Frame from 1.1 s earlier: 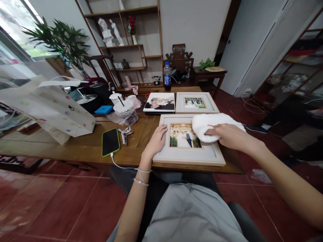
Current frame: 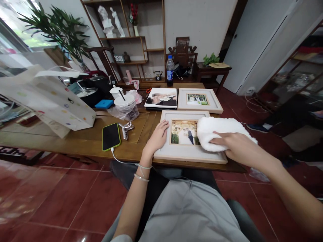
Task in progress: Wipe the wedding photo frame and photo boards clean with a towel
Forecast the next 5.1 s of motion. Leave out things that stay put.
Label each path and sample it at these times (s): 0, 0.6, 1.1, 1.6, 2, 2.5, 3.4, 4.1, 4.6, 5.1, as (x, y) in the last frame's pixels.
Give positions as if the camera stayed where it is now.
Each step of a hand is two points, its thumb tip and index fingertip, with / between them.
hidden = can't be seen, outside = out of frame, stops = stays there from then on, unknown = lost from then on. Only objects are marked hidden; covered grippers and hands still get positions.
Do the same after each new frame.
white towel: (222, 133) (188, 143) (225, 142) (189, 144) (227, 147) (184, 144) (222, 139) (224, 133) (228, 144) (225, 147)
light wooden frame with golden wedding photo: (188, 136) (189, 134) (188, 135) (189, 133) (188, 135) (189, 132) (187, 136) (190, 138) (159, 120) (201, 91)
left hand: (166, 130)/(172, 125) (167, 131)/(172, 125) (167, 130)/(172, 125) (167, 131)/(172, 125) (167, 130)/(172, 126) (170, 134)/(173, 126) (166, 130)/(172, 124) (170, 130)/(166, 126) (136, 112)/(135, 108) (183, 85)/(180, 87)
right hand: (231, 148)/(210, 144) (193, 161)/(178, 157) (234, 158)/(216, 161) (201, 162)/(184, 161) (249, 156)/(229, 162) (204, 154)/(192, 160) (235, 152)/(230, 151) (230, 147)/(221, 145) (224, 166)/(222, 161) (221, 94)/(221, 90)

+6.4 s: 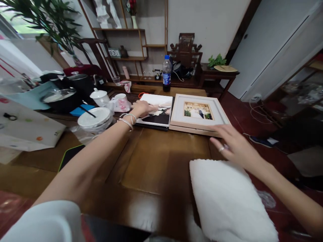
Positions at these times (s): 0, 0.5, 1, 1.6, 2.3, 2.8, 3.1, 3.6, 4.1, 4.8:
white towel: (227, 200) (226, 198) (227, 200) (231, 223) (231, 223) (231, 223) (235, 210) (304, 210) (220, 192) (216, 178)
white photo board with couple portrait: hidden (154, 109) (147, 111) (132, 114) (169, 166) (161, 157) (151, 162) (156, 168) (165, 172) (169, 166)
right hand: (215, 139)/(209, 127) (215, 208)/(202, 185) (213, 205)/(203, 184) (220, 170)/(224, 145) (212, 180)/(204, 163) (228, 210)/(221, 197) (213, 235)/(213, 236) outside (212, 210)/(210, 213) (212, 197)/(202, 190)

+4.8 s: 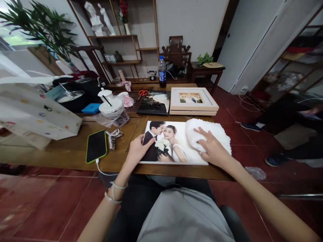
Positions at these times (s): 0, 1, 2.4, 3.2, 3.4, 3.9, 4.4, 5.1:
white towel: (207, 136) (200, 127) (196, 125) (191, 129) (192, 128) (192, 149) (189, 128) (186, 137)
left hand: (155, 139)/(151, 138) (155, 137)/(157, 128) stops
right hand: (205, 151)/(198, 148) (199, 139)/(191, 134) (190, 134)/(186, 131) (189, 138)/(182, 135) (188, 139)/(180, 135) (194, 166)/(182, 162) (184, 138)/(178, 134) (183, 152)/(174, 147)

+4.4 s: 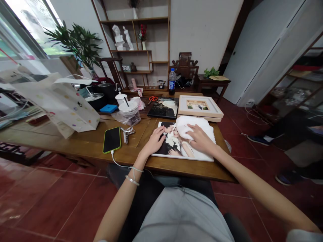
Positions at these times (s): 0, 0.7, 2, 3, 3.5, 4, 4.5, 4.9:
white towel: (195, 130) (192, 137) (184, 130) (171, 122) (208, 131) (180, 139) (212, 142) (184, 148)
right hand: (191, 139)/(185, 135) (190, 151)/(181, 146) (175, 140)/(170, 135) (171, 128)/(166, 128) (212, 141)/(204, 137) (182, 153)/(172, 149) (215, 155)/(205, 151) (177, 164)/(169, 158)

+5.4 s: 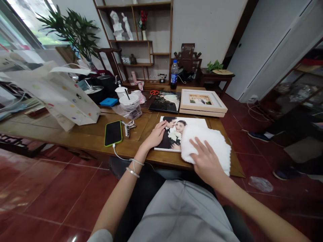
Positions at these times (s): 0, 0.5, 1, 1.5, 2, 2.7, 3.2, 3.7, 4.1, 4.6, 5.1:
white towel: (205, 148) (210, 129) (204, 139) (203, 129) (201, 137) (200, 122) (200, 124) (201, 142) (195, 128) (196, 142) (210, 131)
right hand: (197, 161)/(189, 157) (210, 139)/(201, 136) (206, 154)/(195, 151) (202, 142)/(193, 138) (201, 151)/(190, 146) (199, 131)/(190, 127) (198, 134)/(190, 129) (203, 157)/(191, 153) (185, 137)/(178, 133) (186, 155)/(180, 151) (209, 141)/(199, 138)

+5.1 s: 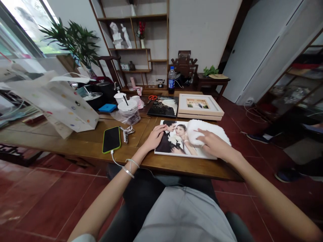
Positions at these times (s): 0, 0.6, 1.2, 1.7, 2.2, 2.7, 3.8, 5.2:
white towel: (208, 134) (193, 136) (188, 128) (186, 144) (186, 132) (184, 147) (198, 125) (211, 132)
right hand: (207, 145)/(197, 142) (194, 151)/(183, 148) (182, 138)/(176, 135) (186, 161)/(174, 157) (178, 142)/(172, 137) (177, 165)/(170, 159) (200, 134)/(191, 130) (207, 139)/(198, 133)

